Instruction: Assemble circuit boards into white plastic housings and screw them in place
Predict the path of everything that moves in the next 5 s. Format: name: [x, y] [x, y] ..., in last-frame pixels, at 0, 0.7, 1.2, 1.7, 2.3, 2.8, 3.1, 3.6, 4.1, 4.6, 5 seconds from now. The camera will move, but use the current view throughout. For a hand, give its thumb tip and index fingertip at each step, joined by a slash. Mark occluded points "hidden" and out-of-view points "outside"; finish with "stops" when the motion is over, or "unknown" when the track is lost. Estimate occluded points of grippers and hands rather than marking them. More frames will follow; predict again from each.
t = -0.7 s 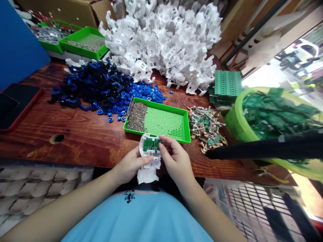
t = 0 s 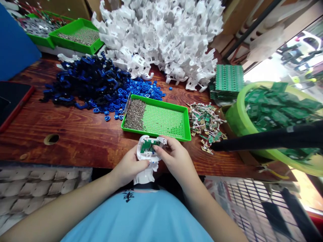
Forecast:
white plastic housing: [148, 159] [149, 162] [122, 165] [71, 169] [88, 166] [130, 163] [130, 162] [133, 161] [132, 161] [134, 162] [156, 158]
green circuit board: [150, 146] [152, 146] [126, 147] [67, 153] [84, 148] [130, 146] [129, 145] [133, 145] [132, 146] [134, 146] [156, 143]
small blue plastic button: hidden hidden hidden hidden [126, 159] [134, 168] [133, 167] [134, 165] [133, 167] [134, 166] [155, 162]
left hand: [154, 161]/[155, 148] [154, 153]/[156, 150] [123, 164]/[130, 154] [71, 167]/[81, 149] [75, 170]/[87, 144] [129, 169]/[135, 145] [133, 176]/[134, 143] [139, 175]/[138, 145] [143, 173]/[138, 145] [142, 168]/[139, 155] [164, 165]/[158, 152]
right hand: [155, 146]/[159, 136] [165, 152]/[164, 145] [156, 139]/[152, 138] [97, 127]/[103, 124] [125, 159]/[128, 158] [135, 173]/[139, 166] [133, 171]/[137, 165] [134, 171]/[137, 161] [139, 177]/[135, 171] [207, 162]/[207, 158] [211, 154]/[212, 147]

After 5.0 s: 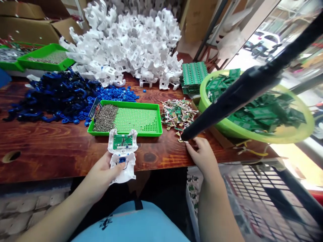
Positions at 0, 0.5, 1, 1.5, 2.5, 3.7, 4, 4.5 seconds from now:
small circuit board with ribbon wire: hidden [189, 146] [190, 141] [183, 157] [140, 189] [134, 208] [132, 232] [155, 213]
right hand: [187, 144]/[188, 138] [192, 149]/[190, 148] [192, 141]/[190, 142] [187, 168]/[191, 163] [145, 200]/[145, 188] [142, 229]/[144, 203] outside/[134, 211] [151, 220]/[146, 201]

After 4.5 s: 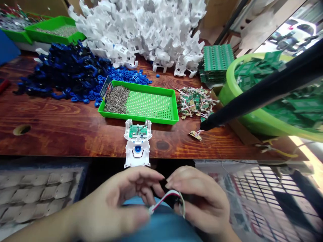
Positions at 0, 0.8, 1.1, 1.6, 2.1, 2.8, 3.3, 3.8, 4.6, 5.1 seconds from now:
small circuit board with ribbon wire: [182, 204] [144, 221] [185, 160] [177, 145] [176, 144] [174, 143] [180, 148] [148, 178] [152, 186] [153, 184]
dark blue-black plastic piece: hidden hidden hidden hidden [67, 98] [58, 105] [102, 156] [141, 174] [148, 185] [148, 183]
left hand: [154, 211]/[163, 183] [128, 231]/[155, 201] [65, 109]/[71, 104] [56, 99]/[57, 92] [74, 101]/[73, 98] [63, 111]/[60, 109] [98, 161]/[93, 126] [147, 185]/[152, 173] [138, 191]/[157, 167] [136, 192]/[157, 168]
right hand: [175, 211]/[172, 189] [156, 240]/[141, 229] [180, 164]/[184, 151] [173, 152]/[178, 142] [173, 152]/[177, 143] [172, 151]/[176, 143] [177, 158]/[182, 147] [159, 181]/[153, 174] [164, 184]/[155, 178] [163, 184]/[155, 179]

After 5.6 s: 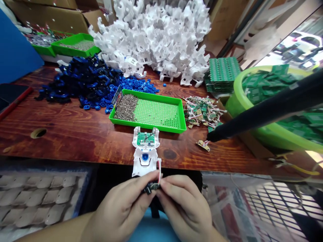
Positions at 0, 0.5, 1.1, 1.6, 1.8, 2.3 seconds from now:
small circuit board with ribbon wire: [153, 186] [148, 181] [146, 168] [147, 167] [148, 168] [153, 195]
dark blue-black plastic piece: [150, 189] [144, 183] [145, 173] [146, 174] [146, 174] [151, 191]
left hand: [149, 194]/[161, 172] [144, 184]/[151, 168] [145, 169]/[149, 162] [148, 167]/[149, 161] [148, 168]/[150, 162] [144, 198]/[161, 184]
right hand: [164, 191]/[160, 185] [161, 187]/[156, 178] [154, 184]/[158, 165] [152, 183]/[160, 167] [152, 184]/[159, 168] [166, 201]/[164, 199]

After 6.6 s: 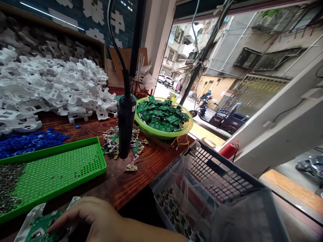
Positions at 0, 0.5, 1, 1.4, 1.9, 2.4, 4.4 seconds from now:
green circuit board: hidden hidden [39, 234] [30, 239] [37, 239] [34, 239] [50, 224]
small circuit board with ribbon wire: hidden [42, 235] outside outside outside outside outside

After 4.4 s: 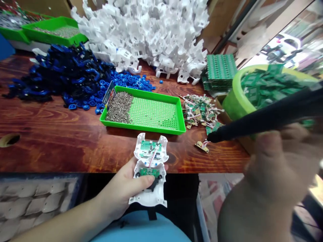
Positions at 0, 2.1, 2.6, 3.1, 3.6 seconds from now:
white plastic housing: [150, 169] [150, 163] [150, 164] [148, 164] [150, 163]
green circuit board: [151, 149] [147, 143] [147, 144] [146, 145] [149, 144]
small circuit board with ribbon wire: [149, 173] [149, 165] stops
dark blue-black plastic piece: [151, 182] [153, 171] stops
black electric screwdriver: [267, 117] [207, 107] [204, 96] [204, 100] [214, 108]
left hand: [158, 174]/[158, 158] [156, 163]/[156, 153] [156, 164]/[155, 155] stops

